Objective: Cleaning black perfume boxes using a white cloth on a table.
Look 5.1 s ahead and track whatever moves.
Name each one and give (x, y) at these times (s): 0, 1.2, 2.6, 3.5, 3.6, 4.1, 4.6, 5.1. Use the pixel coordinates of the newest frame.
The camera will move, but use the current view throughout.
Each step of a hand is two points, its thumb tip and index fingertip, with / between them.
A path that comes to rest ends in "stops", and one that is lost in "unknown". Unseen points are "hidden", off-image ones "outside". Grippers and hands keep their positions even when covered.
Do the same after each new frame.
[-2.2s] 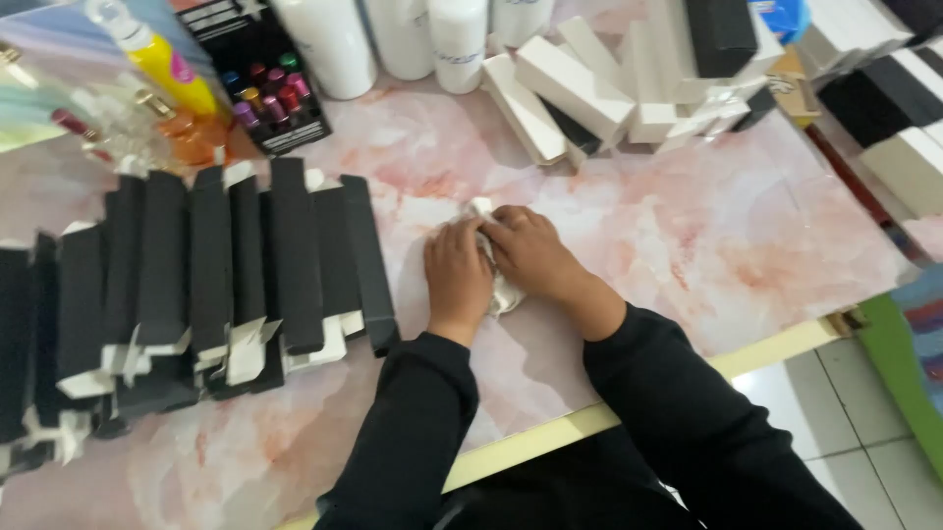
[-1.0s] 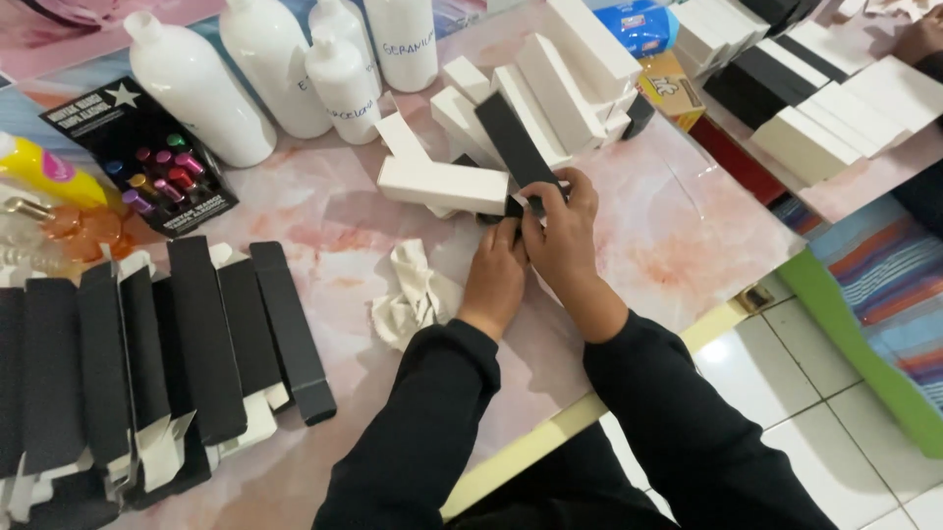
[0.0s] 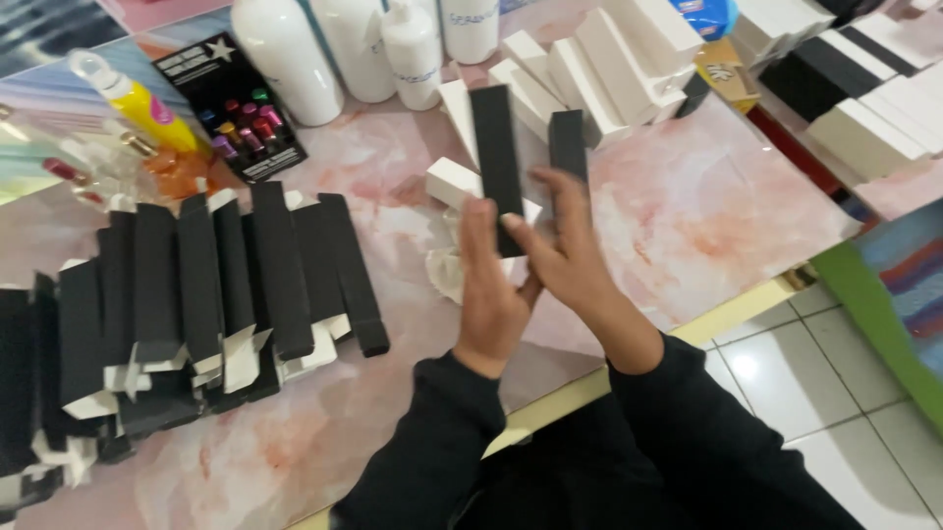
white cloth: (446, 265) (397, 254) (423, 245) (428, 175) stops
black perfume box: (498, 169) (411, 203) (339, 241) (403, 214) (419, 216) (431, 208) (445, 206) (450, 210)
left hand: (539, 252)/(486, 208) (404, 278)/(366, 260) (371, 260)/(326, 246) (326, 258)/(319, 230) (344, 255)/(326, 228) (373, 255)/(359, 228) (400, 261)/(382, 231) (408, 261)/(387, 233)
right hand: (509, 222)/(536, 169) (435, 229)/(443, 192) (438, 281)/(426, 257) (472, 192)/(471, 179) (482, 181)/(474, 173) (492, 164)/(478, 164) (496, 153)/(485, 169) (499, 150)/(487, 170)

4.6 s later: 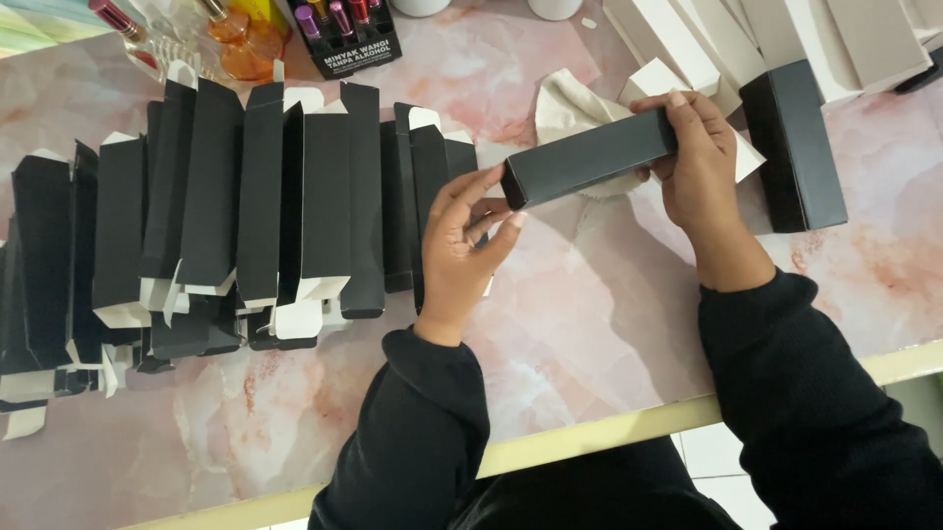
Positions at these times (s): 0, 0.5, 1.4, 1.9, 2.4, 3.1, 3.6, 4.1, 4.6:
black perfume box: (592, 158) (592, 164) (592, 172) (583, 177) (607, 172) (534, 155) (513, 169) (505, 176) (495, 182)
left hand: (516, 219)/(501, 174) (524, 219)/(504, 177) (510, 214)/(489, 176) (495, 222)/(490, 174) (491, 215)/(510, 195) (488, 204)/(412, 174) (455, 190)/(385, 172) (443, 189)/(383, 169) (445, 185)/(393, 163)
right hand: (672, 96)/(647, 114) (674, 92)/(643, 117) (683, 102)/(665, 114) (666, 119)/(655, 126) (692, 98)/(668, 114) (619, 164)/(644, 108) (617, 178)/(609, 134) (598, 208)/(597, 144) (595, 203)/(588, 160)

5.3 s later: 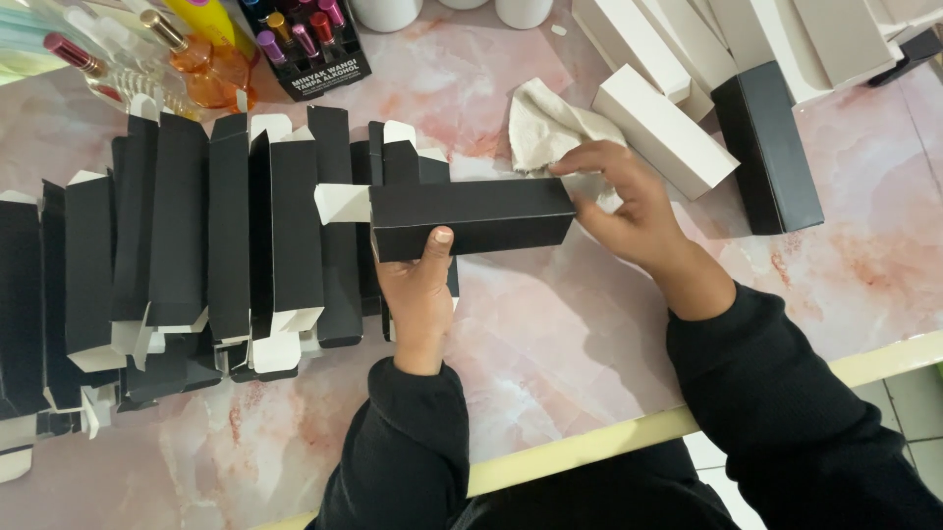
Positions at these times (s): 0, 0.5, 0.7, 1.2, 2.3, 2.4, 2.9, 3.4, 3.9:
black perfume box: (471, 218) (452, 231) (447, 230) (446, 212) (531, 175) (533, 173) (549, 177) (584, 177) (586, 211)
left hand: (447, 219)/(403, 197) (420, 216)/(398, 205) (403, 207)/(384, 200) (404, 218)/(386, 210) (442, 223)/(470, 241) (447, 229)/(465, 227) (456, 230)/(424, 193) (496, 246)/(494, 215) (558, 286)/(534, 226)
right hand: (570, 194)/(554, 165) (544, 244)/(532, 211) (559, 230)/(534, 210) (558, 200)/(555, 202) (600, 154)/(608, 141) (603, 152)/(609, 137) (620, 141)/(638, 157) (642, 123)/(702, 73) (599, 136)/(642, 116)

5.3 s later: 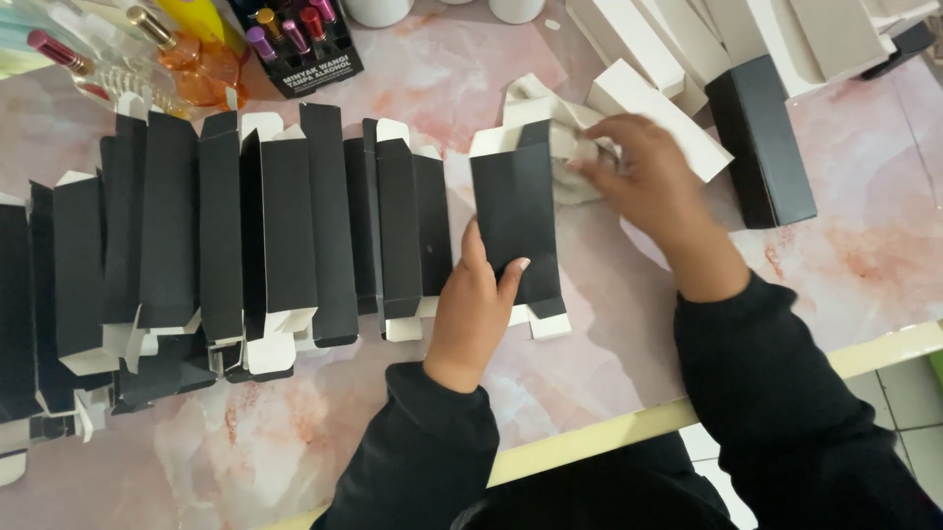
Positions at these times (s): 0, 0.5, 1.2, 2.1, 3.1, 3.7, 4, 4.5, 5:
white cloth: (567, 140) (597, 131) (492, 207) (519, 143) (498, 200) (493, 159) (483, 288) (527, 136) (476, 196)
left hand: (522, 261)/(475, 221) (525, 263)/(506, 225) (552, 341)/(542, 299) stops
right hand: (580, 163)/(584, 135) (606, 142)/(633, 154) (517, 206)/(495, 214) (530, 155)/(528, 142) (493, 197)/(527, 218) (505, 166)/(502, 159) (489, 297)/(480, 290) (533, 145)/(538, 131) (491, 209)/(471, 183)

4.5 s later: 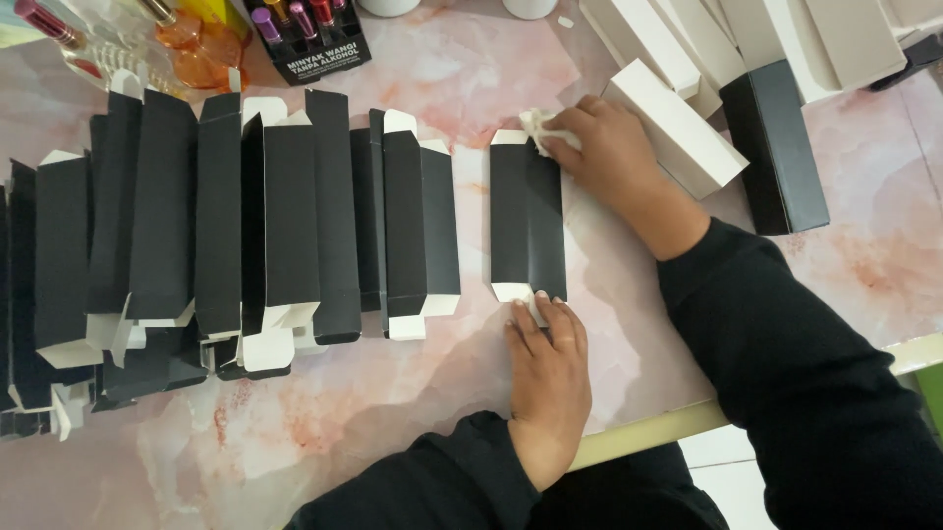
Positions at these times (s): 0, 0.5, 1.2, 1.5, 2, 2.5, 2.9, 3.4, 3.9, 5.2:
white cloth: (542, 130) (490, 188) (480, 184) (545, 285) (527, 132) (538, 286) (500, 147) (504, 281) (543, 290) (527, 285)
right hand: (547, 140)/(551, 126) (503, 204)/(483, 176) (501, 196)/(488, 194) (563, 282)/(542, 286) (536, 138)/(531, 121) (560, 279)/(539, 289) (500, 154)/(500, 141) (502, 288)/(494, 287) (560, 290)/(546, 295) (542, 285)/(531, 289)

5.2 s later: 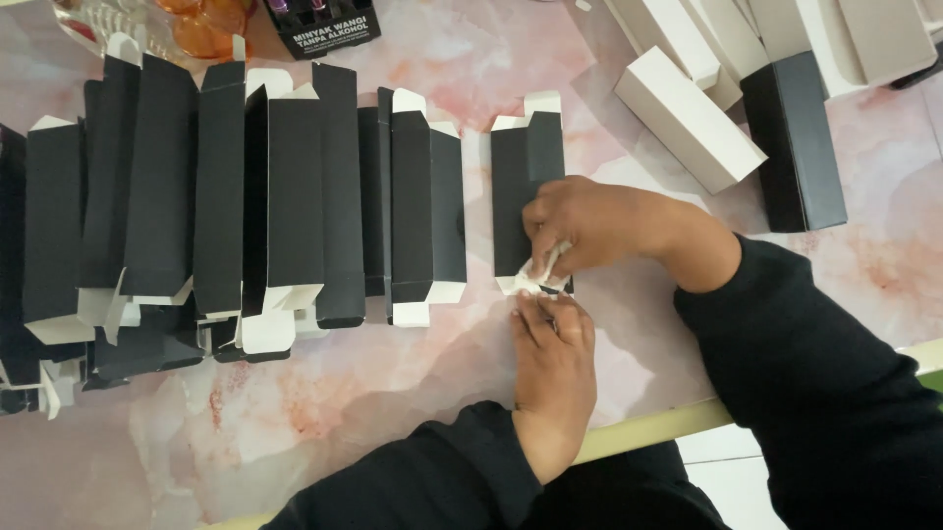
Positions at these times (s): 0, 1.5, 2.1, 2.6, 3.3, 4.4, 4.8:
white cloth: (536, 275) (530, 244) (612, 110) (594, 162) (561, 121) (494, 250) (540, 109)
black perfume box: (529, 199) (533, 197) (551, 183) (563, 204) (546, 213) (536, 194) (530, 206)
left hand: (568, 340)/(558, 301) (565, 338)/(558, 298) (620, 279)/(571, 225) (565, 262)/(539, 202) (564, 305)/(513, 227) (544, 314)/(542, 274) (537, 323)/(539, 276)
right hand: (552, 276)/(540, 280) (542, 247)/(537, 252) (627, 82)/(629, 61) (597, 162)/(598, 145) (558, 131)/(563, 118) (499, 270)/(501, 270) (535, 134)/(530, 132)

